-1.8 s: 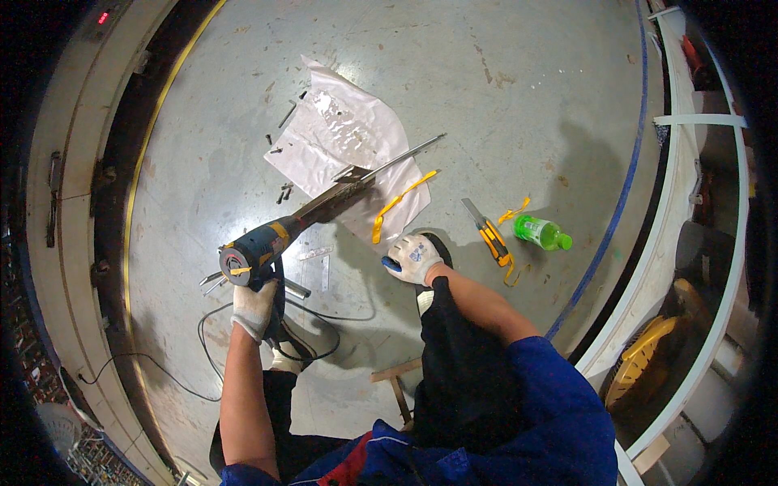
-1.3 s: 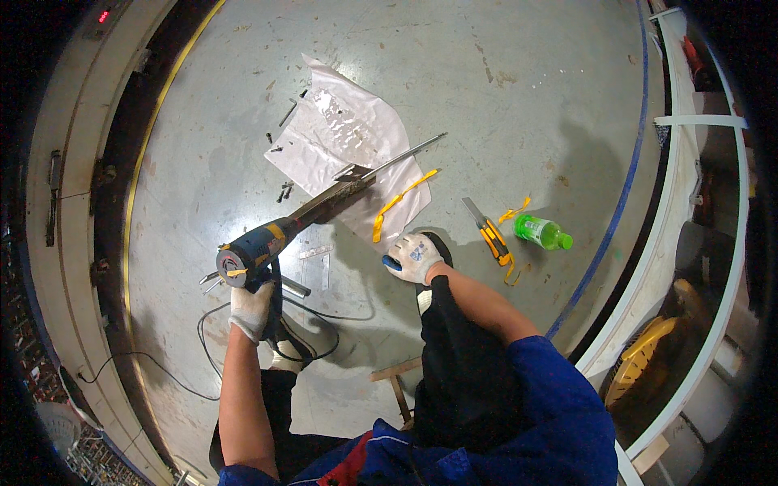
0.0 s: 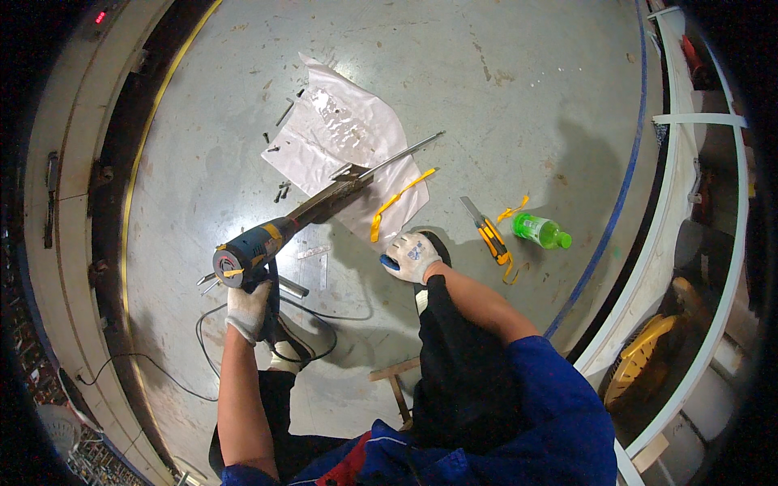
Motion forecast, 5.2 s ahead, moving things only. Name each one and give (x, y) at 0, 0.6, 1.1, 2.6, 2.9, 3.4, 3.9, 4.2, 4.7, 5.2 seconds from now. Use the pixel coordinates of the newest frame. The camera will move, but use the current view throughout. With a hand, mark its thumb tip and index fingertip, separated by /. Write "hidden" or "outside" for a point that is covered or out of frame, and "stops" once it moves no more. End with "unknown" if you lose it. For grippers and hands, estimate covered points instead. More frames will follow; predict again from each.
blue heat gun: (253, 247) (259, 239) (269, 231) (296, 209) (300, 206) (290, 227) (299, 232) (315, 234) (368, 217) (308, 217)
left hand: (266, 283)/(262, 269) (275, 278)/(270, 262) (279, 269)/(274, 252) (308, 249)/(303, 232) (308, 246)/(305, 230) (298, 263)/(292, 251) (325, 241)/(327, 238) (355, 312)/(358, 287) (259, 389)/(230, 357) (374, 436)/(373, 403)
right hand: (386, 264)/(391, 254) (386, 264)/(392, 255) (386, 264)/(393, 257) (384, 261)/(394, 255) (383, 260)/(392, 254) (385, 270)/(395, 259) (320, 269)/(327, 252) (324, 243)/(327, 248) (375, 247)/(376, 243) (322, 236)/(331, 222)

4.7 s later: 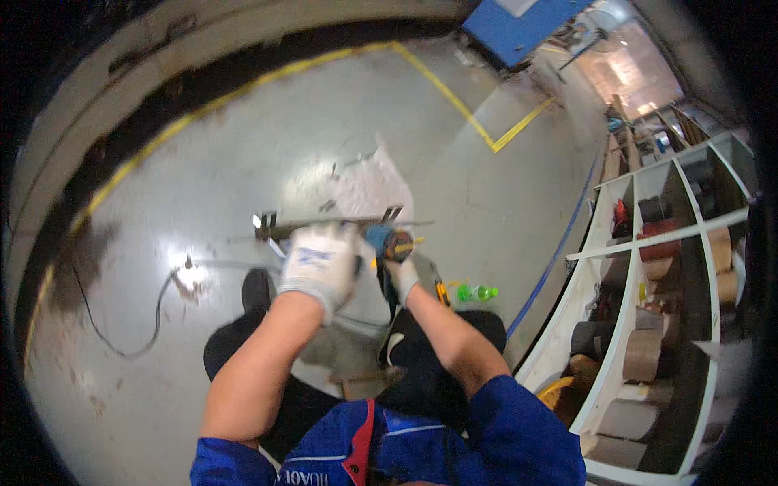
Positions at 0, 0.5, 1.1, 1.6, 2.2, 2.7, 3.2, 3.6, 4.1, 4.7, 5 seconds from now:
blue heat gun: (384, 241) (346, 225) (336, 224) (332, 223) (322, 223) (312, 224) (305, 226) (304, 226) (312, 225) (325, 225) (329, 224)
left hand: (351, 266)/(349, 235) (410, 327)/(408, 309) (401, 313)/(400, 298) (396, 312)/(392, 301) (395, 289)/(390, 269) (394, 284)/(387, 257) (387, 276)/(381, 265) (390, 277)/(384, 266) (394, 284)/(389, 260) stops
right hand: (381, 260)/(380, 259) (353, 238)/(356, 235) (343, 234)/(343, 235) (340, 236)/(338, 236) (330, 236)/(332, 237) (319, 237)/(318, 235) (312, 239)/(312, 239) (310, 240)/(311, 242) (319, 238)/(321, 239) (331, 236)/(331, 239) (337, 235)/(335, 238)

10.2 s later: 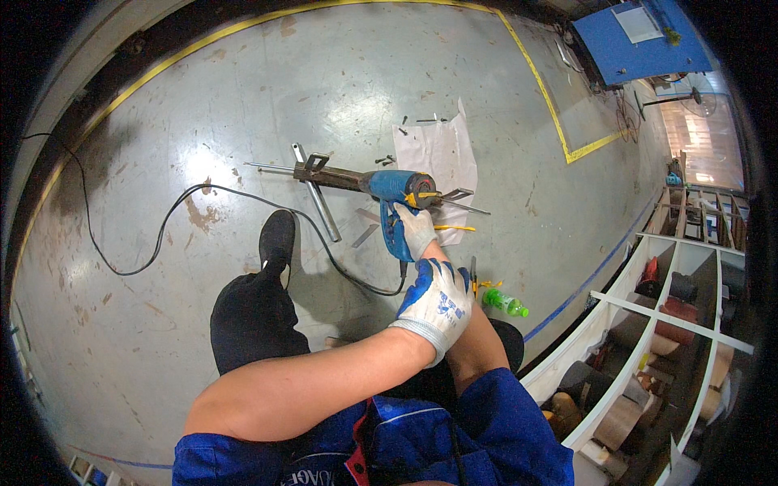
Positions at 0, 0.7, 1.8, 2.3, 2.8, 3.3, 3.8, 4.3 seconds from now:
left hand: (455, 298)/(454, 276) (452, 297)/(452, 275) (449, 298)/(445, 286) (444, 296)/(439, 284) (455, 298)/(451, 285) (451, 298)/(448, 284) stops
right hand: (397, 204)/(397, 205) (395, 203)/(393, 204) (405, 206)/(402, 207) (397, 203)/(395, 208) (411, 207)/(412, 211) (403, 208)/(403, 212) (406, 204)/(408, 212) (401, 204)/(399, 208)

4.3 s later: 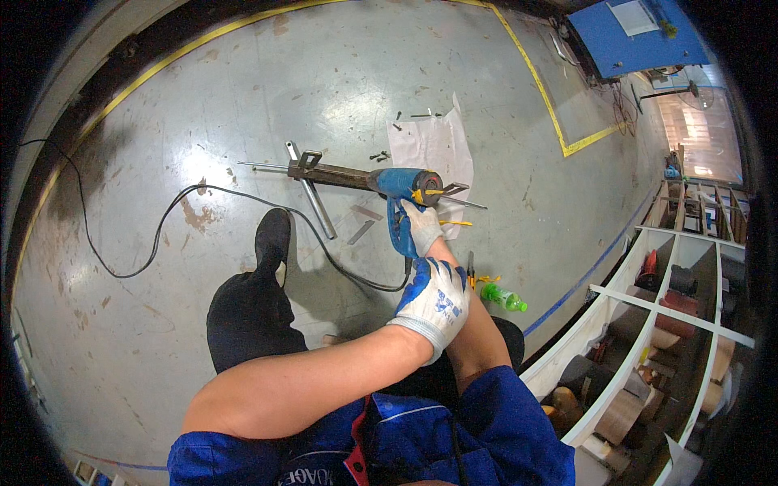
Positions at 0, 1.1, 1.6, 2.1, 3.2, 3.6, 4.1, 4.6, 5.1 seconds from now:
blue heat gun: (400, 185) (417, 186) (420, 188) (413, 188) (419, 187) (400, 187) stops
right hand: (400, 199)/(398, 204) (415, 213)/(417, 209) (418, 213)/(415, 208) (415, 212)/(412, 204) (412, 208)/(412, 208) (410, 207)/(405, 201) (412, 205)/(409, 206) stops

